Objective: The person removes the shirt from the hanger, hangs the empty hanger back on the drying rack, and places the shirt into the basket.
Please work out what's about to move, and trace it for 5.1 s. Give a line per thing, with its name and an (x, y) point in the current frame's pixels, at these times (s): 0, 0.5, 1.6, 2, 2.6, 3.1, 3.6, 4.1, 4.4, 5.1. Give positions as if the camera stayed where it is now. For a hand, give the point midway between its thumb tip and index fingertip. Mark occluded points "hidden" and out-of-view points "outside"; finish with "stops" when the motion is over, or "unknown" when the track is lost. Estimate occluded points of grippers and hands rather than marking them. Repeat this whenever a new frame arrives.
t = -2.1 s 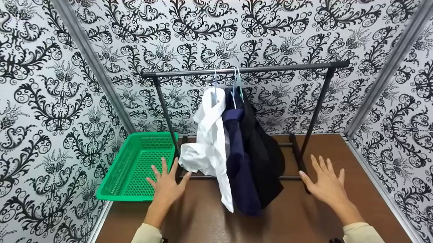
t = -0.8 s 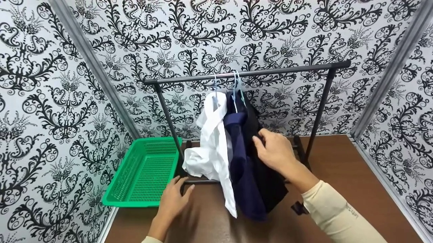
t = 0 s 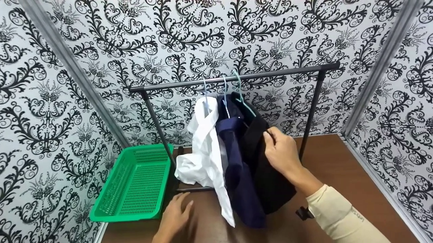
black shirt: (268, 157) (277, 149) (296, 161) (295, 167) (295, 172) (293, 175) (288, 181) (287, 185) (284, 182) (285, 179)
mint green wire hanger: (245, 105) (258, 103) (277, 129) (276, 136) (270, 139) (266, 140) (264, 142) (263, 142) (260, 140) (256, 136)
left hand: (193, 199) (187, 195) (211, 183) (230, 172) (267, 134) (269, 132) (267, 133) (264, 131) (260, 132) (253, 125)
right hand: (266, 137) (288, 129) (319, 150) (319, 157) (311, 161) (308, 160) (294, 153) (291, 157) (298, 158) (309, 160)

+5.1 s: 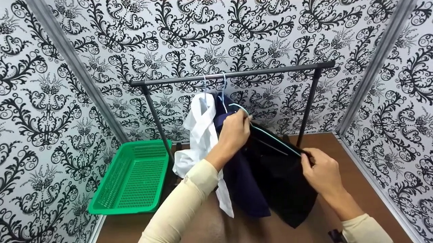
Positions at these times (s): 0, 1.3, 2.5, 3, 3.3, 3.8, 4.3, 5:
black shirt: (281, 174) (281, 165) (280, 166) (281, 171) (282, 171) (282, 173) (280, 178) (281, 177)
mint green wire hanger: (253, 131) (250, 126) (263, 138) (268, 140) (270, 141) (278, 145) (290, 151) (294, 151)
left hand: (251, 120) (245, 114) (261, 124) (267, 129) (270, 131) (279, 133) (286, 139) (285, 140)
right hand: (305, 154) (317, 152) (313, 157) (323, 160) (322, 158) (296, 154) (288, 145) (292, 144)

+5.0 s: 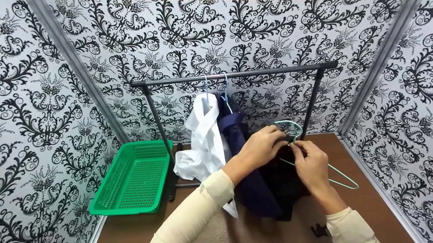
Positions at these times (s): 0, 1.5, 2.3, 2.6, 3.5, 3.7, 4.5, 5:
mint green wire hanger: (296, 153) (301, 155) (304, 155) (305, 155) (318, 154) (321, 154) (337, 159) (340, 154)
left hand: (287, 141) (293, 148) (283, 146) (280, 147) (271, 145) (271, 145) (269, 144) (266, 144)
right hand: (294, 145) (297, 148) (303, 147) (306, 147) (317, 145) (321, 145) (343, 149) (353, 148)

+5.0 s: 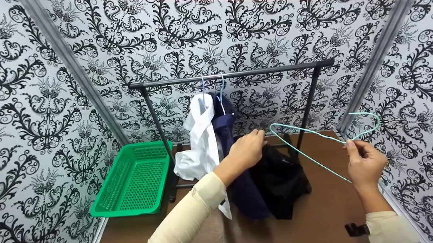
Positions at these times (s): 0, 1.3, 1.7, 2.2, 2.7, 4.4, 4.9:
mint green wire hanger: (338, 151) (305, 140) (296, 124) (287, 107) stops
left hand: (264, 143) (266, 143) (266, 143) (259, 146) (252, 151) (266, 179) unknown
right hand: (351, 144) (314, 132) (302, 114) (291, 96) (288, 96) (276, 132) (283, 137)

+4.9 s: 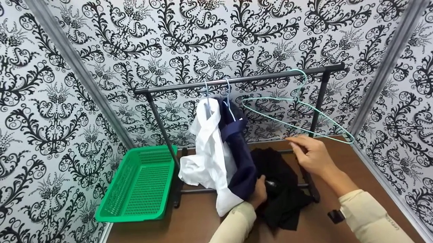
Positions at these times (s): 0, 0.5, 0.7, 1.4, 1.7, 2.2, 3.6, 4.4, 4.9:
black shirt: (281, 189) (279, 191) (277, 195) (251, 206) (239, 204) (217, 208) (138, 177) (136, 182) (143, 188)
right hand: (290, 143) (288, 146) (289, 148) (290, 149) (290, 151) (291, 157) (301, 168) (300, 170) (300, 171)

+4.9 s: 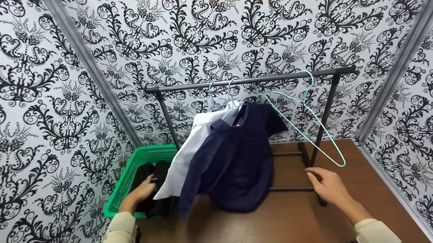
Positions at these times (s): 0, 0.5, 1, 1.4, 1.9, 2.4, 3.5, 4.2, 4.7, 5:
left hand: (156, 183) (158, 190) (148, 189) (154, 180) unknown
right hand: (308, 174) (306, 177) (309, 178) (310, 179) (310, 180) (313, 180) (309, 179) (308, 179) (306, 178) (298, 175)

